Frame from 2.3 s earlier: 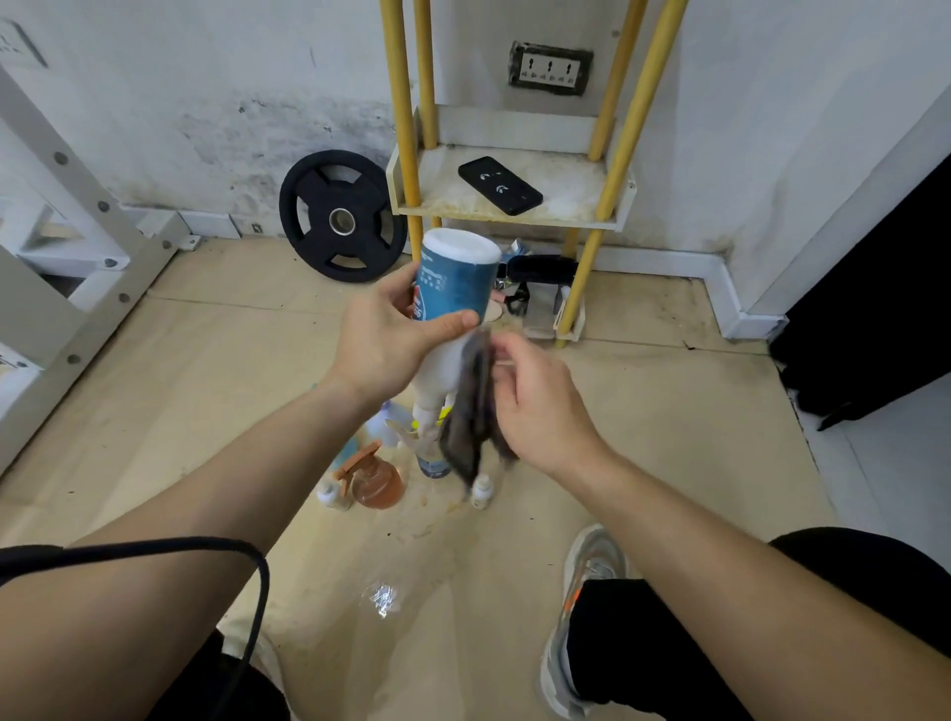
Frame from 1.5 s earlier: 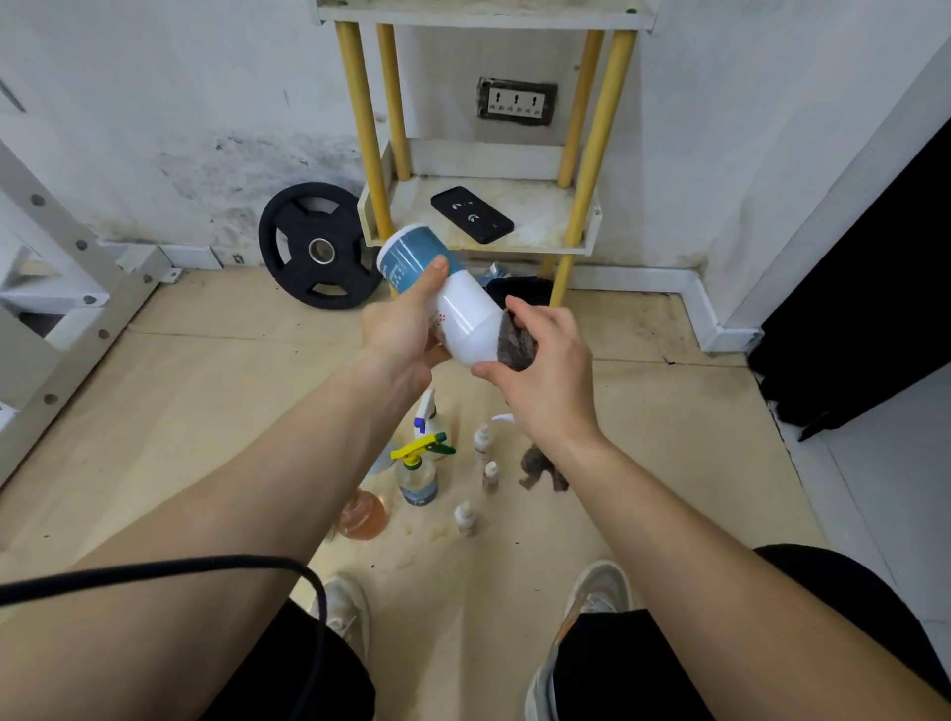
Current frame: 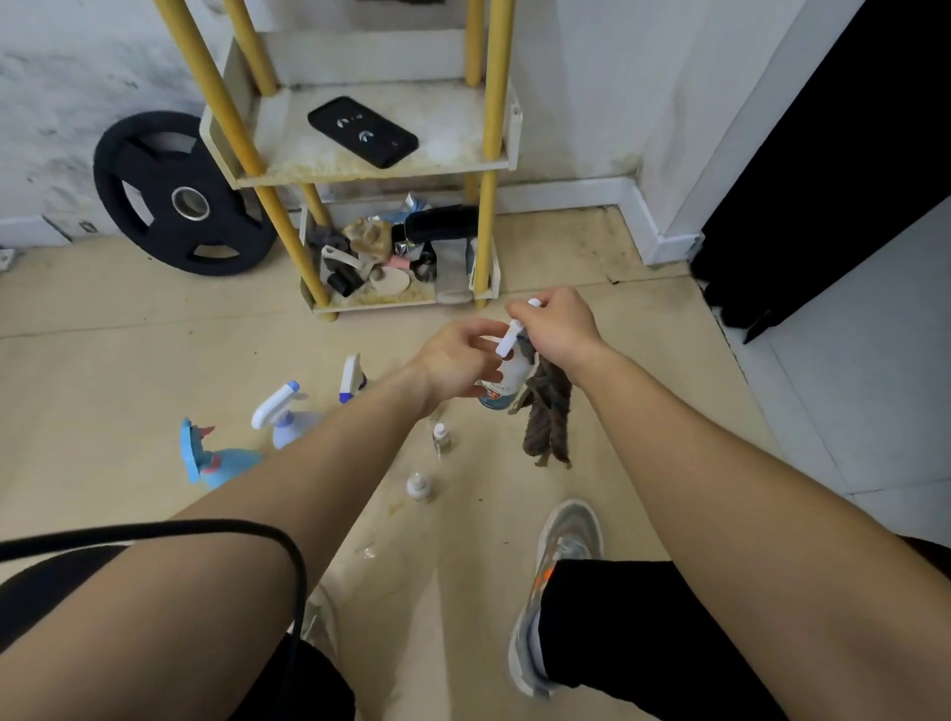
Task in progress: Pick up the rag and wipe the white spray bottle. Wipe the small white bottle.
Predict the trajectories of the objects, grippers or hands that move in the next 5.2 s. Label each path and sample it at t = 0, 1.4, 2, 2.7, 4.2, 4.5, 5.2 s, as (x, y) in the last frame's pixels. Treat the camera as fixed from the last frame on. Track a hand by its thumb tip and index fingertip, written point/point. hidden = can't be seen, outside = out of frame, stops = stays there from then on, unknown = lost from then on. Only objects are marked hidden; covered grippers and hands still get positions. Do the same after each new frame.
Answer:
gray-brown rag: (545, 407) (481, 442) (484, 494) (480, 506) (423, 278) (377, 285) (358, 326)
white spray bottle with teal label: (507, 369) (462, 416) stops
small white bottle with blue label: (419, 486) (419, 486) (419, 486) (417, 480) (320, 280) (328, 299) (320, 280)
left hand: (484, 366)/(511, 340) (460, 452)/(470, 442) (387, 487)/(395, 480) (421, 482)/(418, 474) (237, 218)/(278, 235) (275, 231)/(302, 263) (302, 250)/(327, 283)
right hand: (517, 315)/(514, 342) (504, 359)/(488, 383) (474, 484)/(476, 466) (471, 492)/(474, 479) (407, 252)/(388, 223) (349, 303)/(338, 215) (343, 340)/(346, 263)

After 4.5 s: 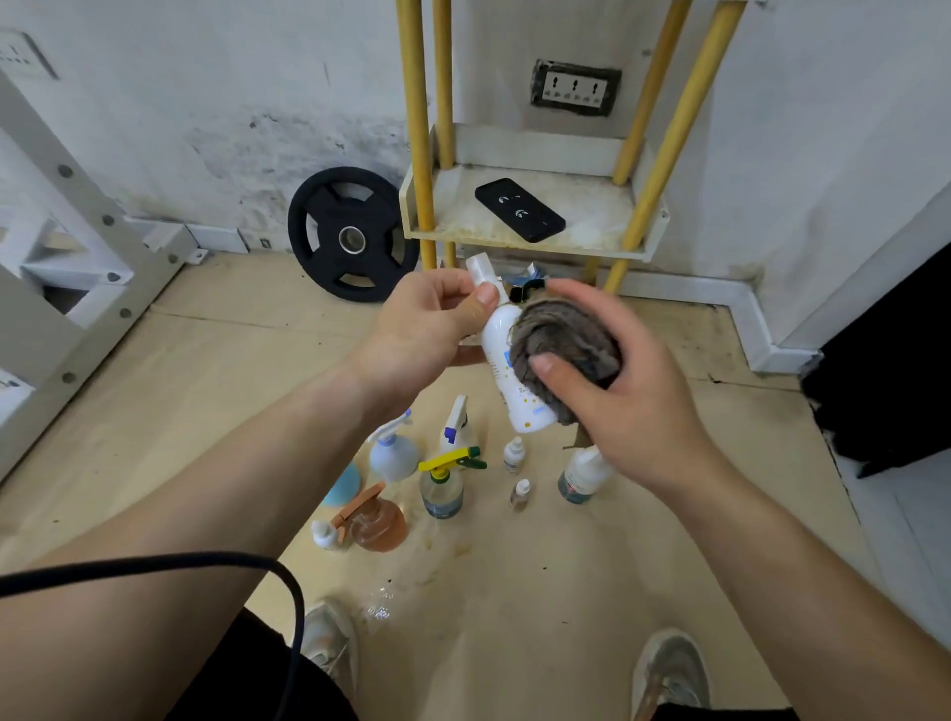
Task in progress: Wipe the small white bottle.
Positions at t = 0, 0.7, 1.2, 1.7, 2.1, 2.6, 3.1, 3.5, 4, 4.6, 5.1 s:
gray-brown rag: (566, 348) (531, 377) (523, 392) (549, 404) (563, 400) (560, 401) (561, 355) (524, 370) (556, 406) (568, 428) (539, 372)
small white bottle with blue label: (510, 349) (502, 331) (488, 335) (497, 345) (502, 351) (500, 336) (532, 370) (498, 335) (498, 349) (514, 337) (502, 346)
left hand: (489, 289)/(500, 317) (498, 306)/(509, 336) (467, 293)/(479, 321) (475, 297)/(485, 322) (491, 289)/(492, 313) (471, 288)/(495, 296) (521, 320)/(526, 343) (500, 303)/(500, 327) (483, 291)/(480, 318) (481, 291)/(503, 294) (491, 306)/(506, 315)
right hand: (540, 358)/(548, 288) (517, 386)/(532, 323) (511, 408)/(521, 340) (528, 376)/(524, 352) (529, 385)/(530, 367) (545, 360)/(523, 340) (545, 343)/(545, 300) (521, 390)/(535, 322) (539, 364)/(524, 366) (554, 364)/(513, 366) (529, 377)/(538, 319)

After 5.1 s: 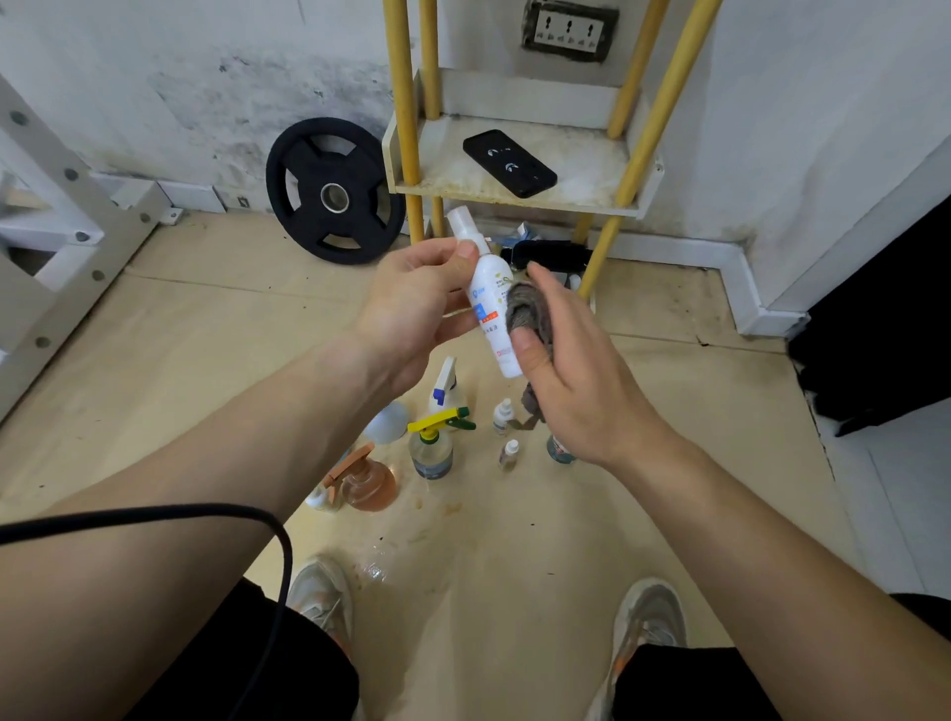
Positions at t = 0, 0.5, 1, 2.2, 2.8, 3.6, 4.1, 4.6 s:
gray-brown rag: (528, 324) (536, 315) (546, 360) (535, 309) (537, 322) (550, 347) (554, 330) (570, 343)
small white bottle with blue label: (490, 297) (499, 306) (505, 325) (514, 333) (505, 317) (515, 325) (525, 337) (539, 324)
left hand: (479, 255)/(494, 264) (487, 260)/(487, 270) (494, 267)/(490, 286) (516, 282)/(528, 293) (511, 275)/(510, 283) (510, 290)/(517, 289) (518, 302)/(526, 309) (525, 321)/(537, 290)
right hand: (518, 328)/(528, 270) (526, 333)/(530, 285) (528, 315)/(519, 298) (529, 314)/(541, 258) (531, 322)/(536, 279) (536, 316)/(531, 287) (538, 313)/(541, 275) (571, 299)/(549, 290)

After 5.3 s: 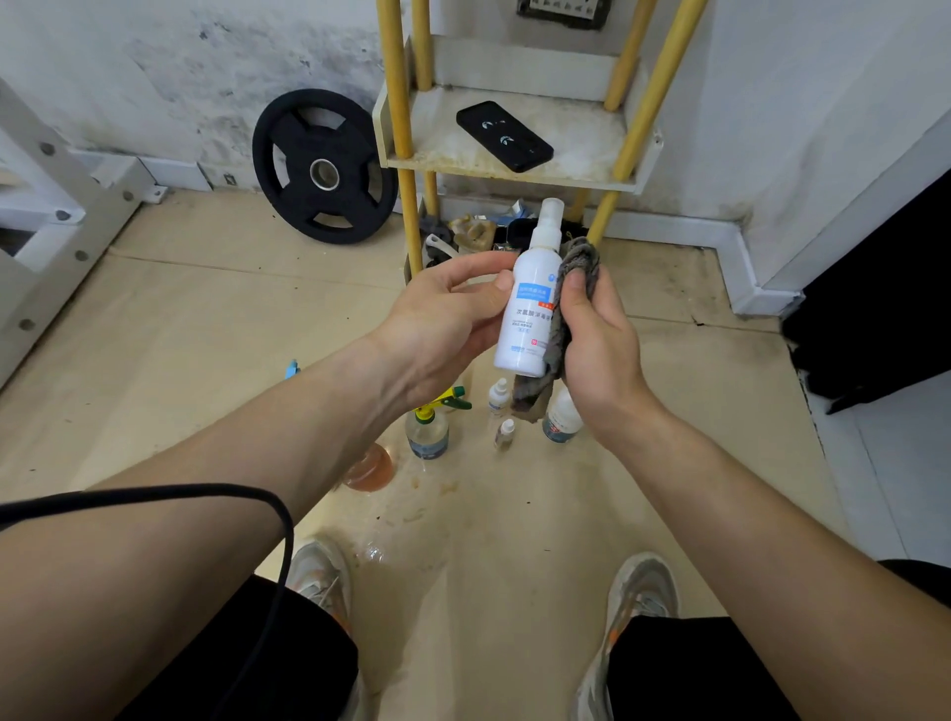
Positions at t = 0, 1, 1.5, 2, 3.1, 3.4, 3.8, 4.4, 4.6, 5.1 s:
gray-brown rag: (562, 320) (560, 316) (575, 314) (584, 314) (586, 316) (605, 330) (598, 363) (598, 419) (627, 448) (572, 519)
small white bottle with blue label: (532, 293) (524, 293) (530, 305) (535, 294) (540, 296) (565, 305) (563, 322) (560, 324) (555, 348) (536, 461)
left hand: (506, 284)/(518, 269) (520, 282)/(520, 267) (530, 284)/(526, 293) (519, 290)/(543, 287) (542, 286)/(559, 310) (556, 294)/(589, 326) (600, 293)/(592, 323) (577, 309)/(591, 312) (573, 340)/(568, 326) (553, 477)/(542, 456)
right hand: (564, 274)/(547, 259) (559, 265)/(549, 261) (563, 271)/(561, 266) (574, 261)/(561, 263) (584, 273)/(586, 261) (610, 270)/(595, 270) (613, 302)/(587, 316) (609, 375)/(592, 395) (634, 408)/(619, 415) (569, 492)/(565, 496)

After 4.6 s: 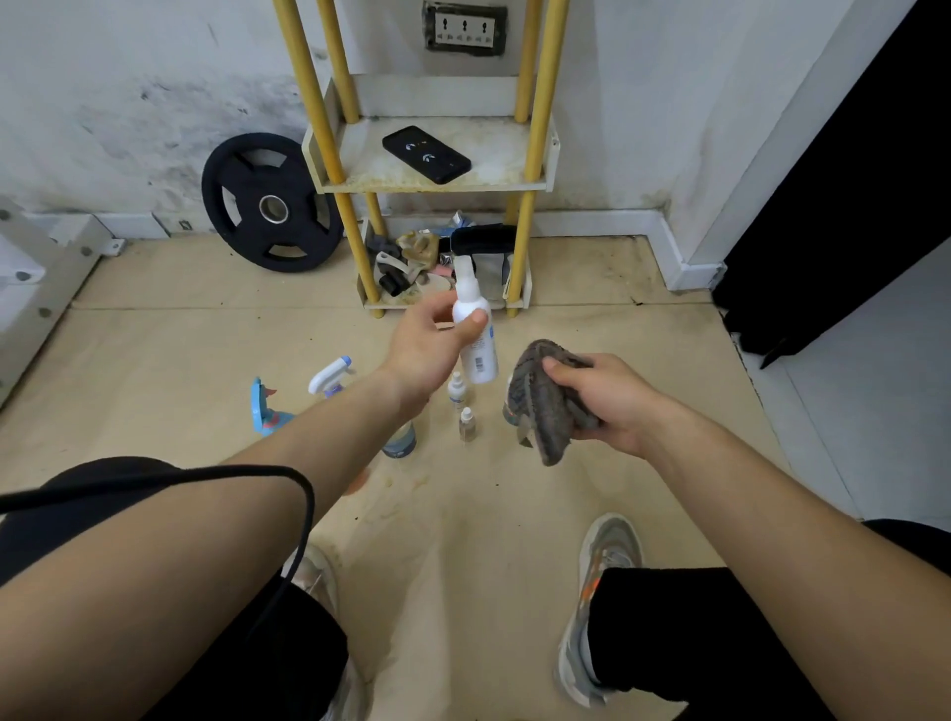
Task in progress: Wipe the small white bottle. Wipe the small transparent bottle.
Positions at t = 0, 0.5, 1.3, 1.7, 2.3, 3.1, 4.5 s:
gray-brown rag: (542, 398) (524, 482) (513, 486) (511, 484) (499, 502) (511, 425) (447, 292)
small white bottle with blue label: (474, 324) (487, 434) stops
small transparent bottle: (467, 424) (467, 424) (467, 424) (467, 424) (466, 417) (446, 381) (414, 256)
left hand: (479, 311)/(478, 302) (500, 446)/(490, 430) (493, 447)/(489, 435) (487, 448)/(478, 428) (471, 418)/(464, 405) (439, 357)/(438, 358) (387, 220)/(406, 238)
right hand: (542, 363)/(533, 373) (518, 458)/(516, 463) (513, 469)/(510, 468) (511, 465)/(508, 465) (499, 483)/(497, 485) (515, 406)/(504, 399) (452, 266)/(437, 242)

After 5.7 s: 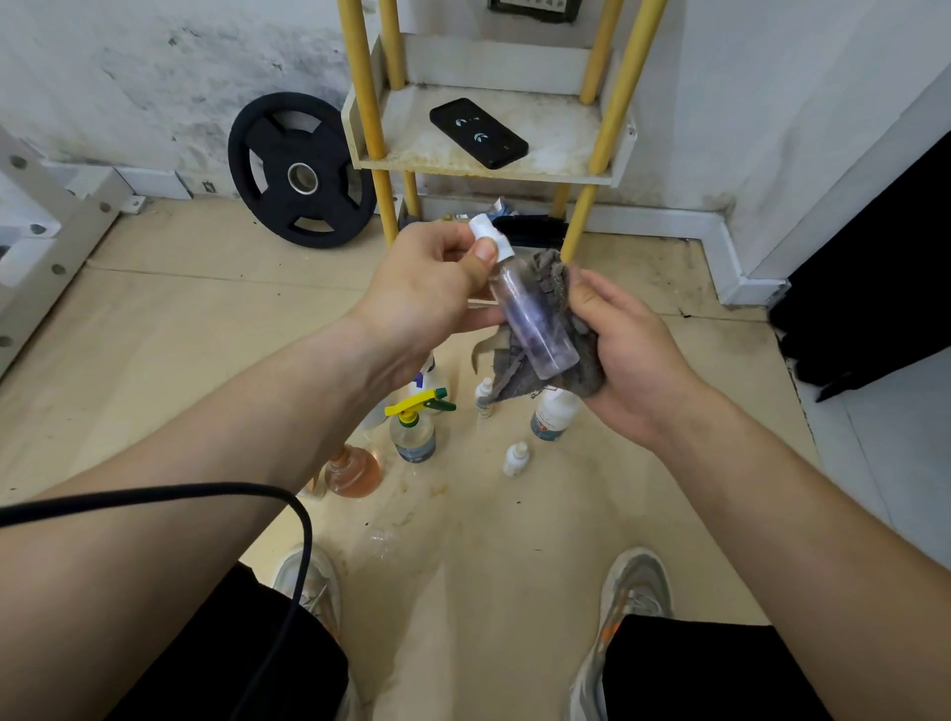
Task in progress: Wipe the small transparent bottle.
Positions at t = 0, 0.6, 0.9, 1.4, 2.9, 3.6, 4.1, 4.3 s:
gray-brown rag: (556, 327) (549, 342) (541, 357) (553, 319) (580, 332) (565, 336) (554, 332) (534, 347)
small transparent bottle: (526, 305) (511, 307) (520, 296) (501, 306) (553, 346) (541, 349) (518, 345) (491, 311)
left hand: (477, 247)/(493, 274) (492, 241)/(504, 263) (488, 246)/(507, 251) (517, 272)/(511, 282) (547, 289)/(541, 298) (536, 274)/(534, 293) (517, 268)/(518, 295) (485, 264)/(494, 290)
right hand: (557, 284)/(532, 278) (527, 314)/(532, 277) (544, 302)/(532, 278) (516, 329)/(533, 298) (552, 294)/(558, 275) (561, 291)/(545, 281) (533, 313)/(541, 293) (506, 361)/(512, 331)

